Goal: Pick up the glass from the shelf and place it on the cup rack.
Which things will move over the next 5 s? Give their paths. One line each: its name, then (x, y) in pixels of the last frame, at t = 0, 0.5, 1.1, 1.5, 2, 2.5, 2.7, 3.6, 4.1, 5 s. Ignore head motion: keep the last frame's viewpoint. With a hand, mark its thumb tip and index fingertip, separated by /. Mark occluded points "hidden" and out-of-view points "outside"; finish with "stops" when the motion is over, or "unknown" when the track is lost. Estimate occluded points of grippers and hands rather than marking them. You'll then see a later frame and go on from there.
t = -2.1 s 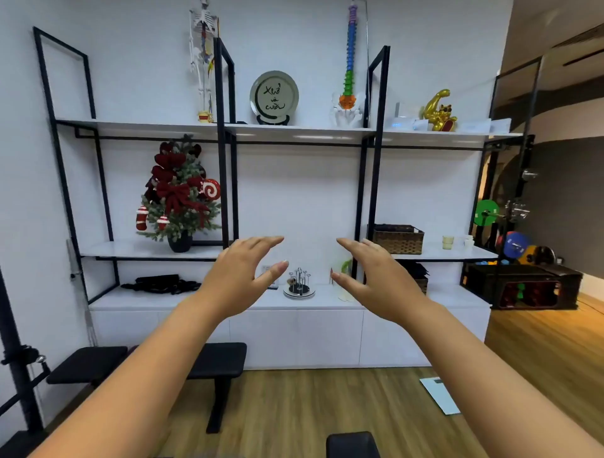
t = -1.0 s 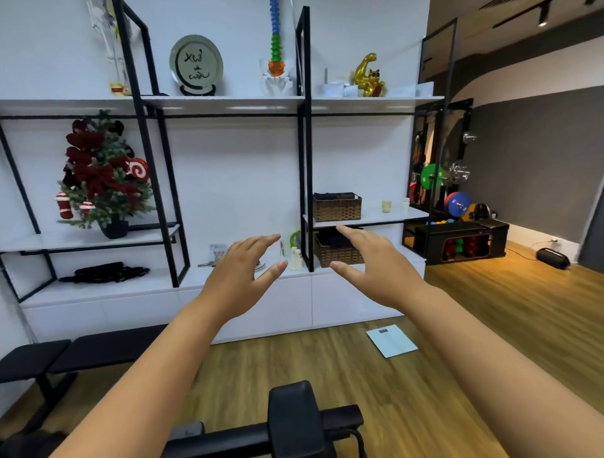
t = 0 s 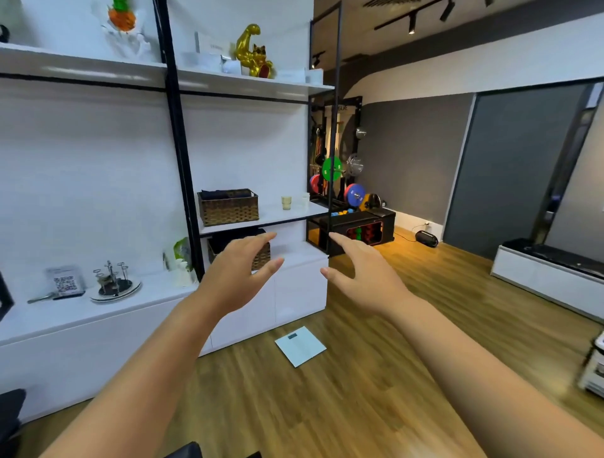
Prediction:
left hand: (280, 254)/(274, 228) (306, 228)/(303, 211) (347, 195)/(338, 187) (343, 191)/(336, 183) (321, 182)/(315, 174) (312, 183)/(305, 176) (309, 181)/(302, 176) (288, 186)/(283, 182) (281, 192)/(278, 188) (282, 205)/(274, 200)
right hand: (322, 263)/(332, 229) (332, 234)/(344, 202) (366, 203)/(370, 181) (363, 195)/(366, 178) (339, 185)/(342, 171) (326, 184)/(327, 173) (323, 185)/(324, 175) (299, 189)/(300, 183) (289, 193)/(293, 187) (283, 204)/(288, 200)

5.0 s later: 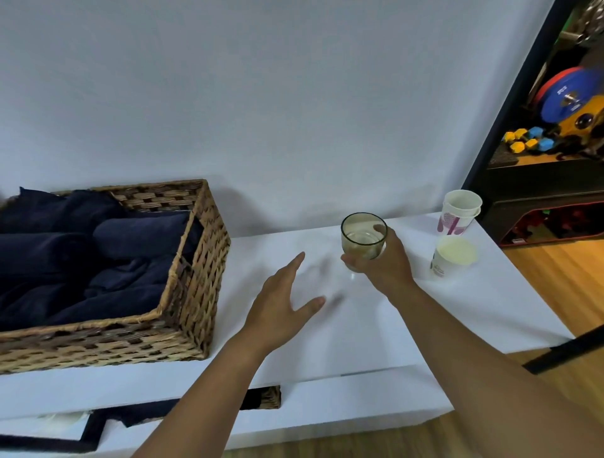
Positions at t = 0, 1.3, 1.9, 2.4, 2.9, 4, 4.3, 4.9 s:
olive-tinted drinking glass: (362, 241) (307, 381) hidden hidden hidden hidden outside outside
left hand: (324, 298)/(300, 253) (242, 451)/(196, 316) unknown
right hand: (340, 261)/(371, 229) (252, 432)/(327, 319) unknown

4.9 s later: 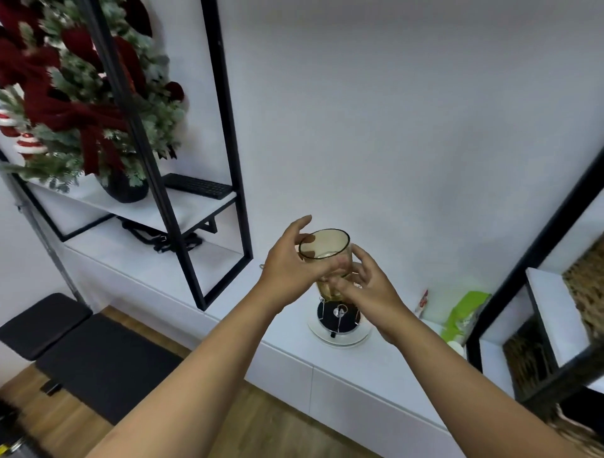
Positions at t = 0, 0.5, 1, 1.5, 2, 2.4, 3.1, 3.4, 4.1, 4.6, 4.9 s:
olive-tinted drinking glass: (328, 260) (341, 250) (355, 252) (367, 278) (350, 304) (344, 314) (342, 320) (346, 323) (351, 322) (354, 319) (356, 316)
left hand: (348, 261)/(314, 215) (354, 243)/(326, 216) (359, 247)/(335, 229) (325, 264)/(329, 265) (325, 290)/(325, 284) (327, 297)/(327, 290) (329, 300)/(327, 293) (332, 301)/(329, 296) (336, 305)/(333, 300) (338, 309)/(336, 301) (343, 316)/(339, 303)
right hand: (327, 278)/(344, 246) (362, 250)/(341, 257) (368, 241)/(362, 244) (361, 269)/(377, 257) (341, 301)/(355, 285) (334, 310)/(350, 294) (334, 317)/(348, 301) (338, 320)/(351, 303) (346, 321)/(356, 300) (348, 319)/(358, 299) (351, 317)/(361, 298)

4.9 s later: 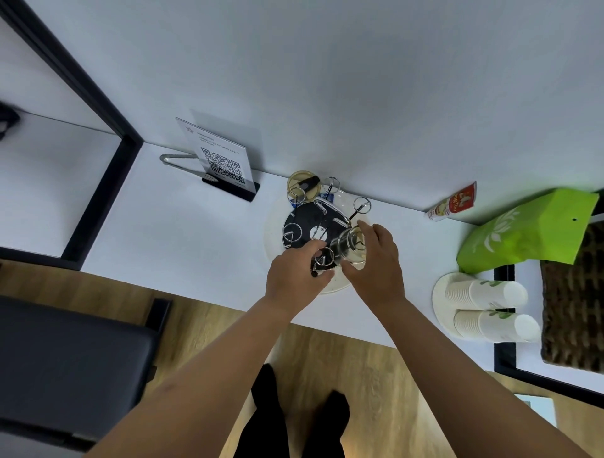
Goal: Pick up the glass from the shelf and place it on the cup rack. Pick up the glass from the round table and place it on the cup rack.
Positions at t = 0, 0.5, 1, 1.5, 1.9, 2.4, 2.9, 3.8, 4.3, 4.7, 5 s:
left hand: (334, 270)/(323, 242) (328, 271)/(316, 237) (325, 278)/(314, 239) (386, 310)/(384, 258) outside/(596, 349) unknown
right hand: (345, 262)/(362, 224) (350, 267)/(369, 227) (351, 292)/(374, 247) (410, 320)/(435, 251) outside unknown

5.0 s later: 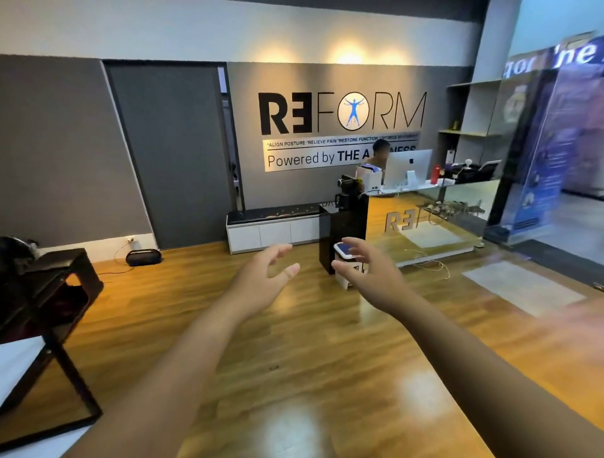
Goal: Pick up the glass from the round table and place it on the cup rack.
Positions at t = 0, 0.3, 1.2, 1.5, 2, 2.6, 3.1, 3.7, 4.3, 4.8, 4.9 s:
left hand: (299, 261)/(295, 240) (341, 222)/(336, 207) (450, 188)/(451, 178) (485, 193)/(489, 184) (581, 191)/(588, 182) outside outside outside outside outside outside
right hand: (336, 260)/(344, 234) (381, 226)/(386, 206) (480, 192)/(494, 183) (514, 199)/(531, 191) outside outside outside outside outside outside outside

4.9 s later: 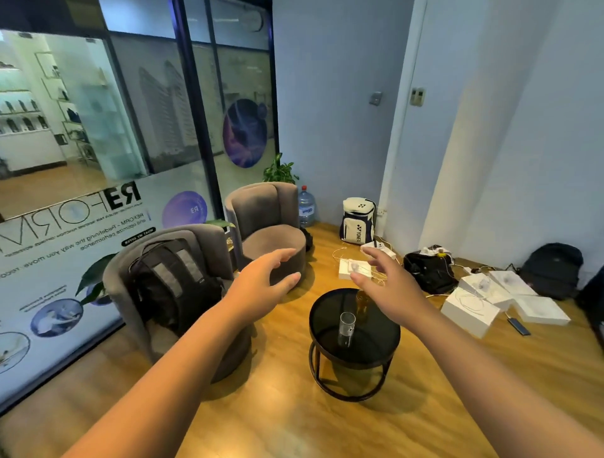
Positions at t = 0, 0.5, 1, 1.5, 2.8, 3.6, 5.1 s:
clear drinking glass: (346, 324) (346, 324) (346, 324) (346, 324) (349, 323) (365, 295) (520, 218)
left hand: (298, 274)/(295, 248) (326, 229)/(324, 212) (340, 234)/(338, 220) (345, 253)/(348, 241) (350, 329)/(351, 312) (367, 296)/(369, 285) (494, 212)/(520, 200)
right hand: (353, 271)/(363, 245) (360, 229)/(368, 211) (361, 250)/(370, 233) (351, 267)/(366, 253) (349, 328)/(362, 319) (356, 300)/(370, 291) (503, 215)/(553, 209)

